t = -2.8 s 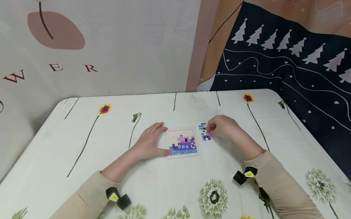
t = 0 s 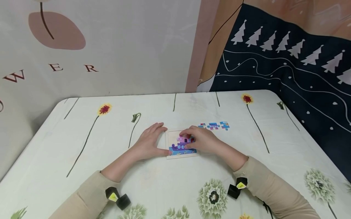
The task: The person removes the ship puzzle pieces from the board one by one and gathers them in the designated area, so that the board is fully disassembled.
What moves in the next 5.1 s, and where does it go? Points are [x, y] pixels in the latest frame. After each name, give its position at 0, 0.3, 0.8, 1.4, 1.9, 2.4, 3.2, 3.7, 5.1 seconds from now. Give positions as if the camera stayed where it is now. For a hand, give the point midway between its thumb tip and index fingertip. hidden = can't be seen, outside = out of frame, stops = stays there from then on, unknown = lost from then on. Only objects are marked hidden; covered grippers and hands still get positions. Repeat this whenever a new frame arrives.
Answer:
pink and purple puzzle piece: [182, 140] [182, 140] [181, 140] [181, 140] [184, 136] [197, 134] [215, 133] [217, 135] [217, 136]
right hand: [177, 142] [177, 142] [176, 141] [176, 140] [179, 135] [193, 132] [213, 131] [214, 133] [210, 133]

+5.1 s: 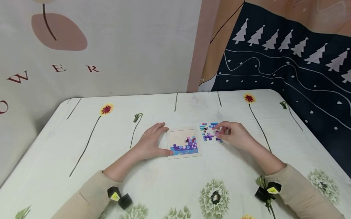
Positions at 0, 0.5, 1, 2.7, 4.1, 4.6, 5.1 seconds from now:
purple puzzle piece with dark tab: [191, 140] [191, 140] [191, 140] [191, 140] [191, 140] [192, 137] [203, 135]
right hand: [211, 133] [200, 137] [191, 139] [185, 143] [186, 141] [187, 136] [201, 134]

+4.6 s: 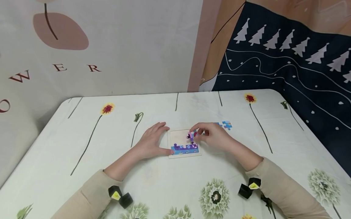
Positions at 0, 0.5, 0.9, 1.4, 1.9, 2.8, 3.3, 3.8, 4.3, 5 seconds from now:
purple puzzle piece with dark tab: [192, 136] [204, 135] [218, 133] [228, 132] [229, 134] stops
right hand: [188, 135] [202, 133] [215, 132] [228, 130] [229, 132] [229, 133] [230, 130] [219, 132] [200, 135] [179, 146]

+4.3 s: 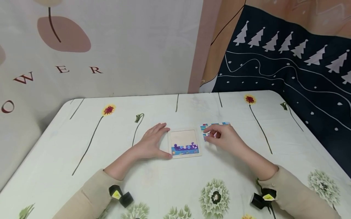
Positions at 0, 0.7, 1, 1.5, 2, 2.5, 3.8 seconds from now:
right hand: [200, 136] [179, 147] [174, 148] [172, 150] [172, 151] [172, 150] [174, 146]

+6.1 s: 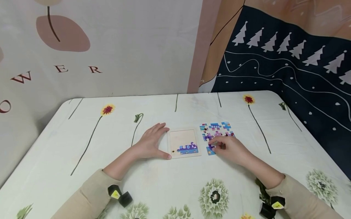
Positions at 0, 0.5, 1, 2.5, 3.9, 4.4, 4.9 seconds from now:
blue porthole hull puzzle piece: [184, 150] [184, 150] [184, 150] [184, 149] [184, 150] [184, 149] [190, 146]
right hand: [207, 148] [205, 146] [197, 146] [182, 150] [182, 150] [182, 148] [189, 144]

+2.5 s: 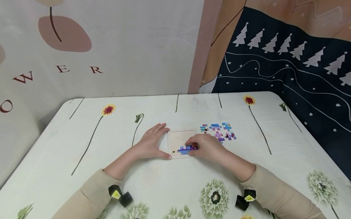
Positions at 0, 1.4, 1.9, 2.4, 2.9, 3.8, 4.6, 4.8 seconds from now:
blue porthole hull puzzle piece: [185, 150] [185, 150] [184, 150] [191, 146] [205, 145] [224, 145] [223, 149] [223, 149]
right hand: [182, 151] [183, 151] [182, 148] [190, 144] [204, 143] [224, 143] [222, 147] [222, 147]

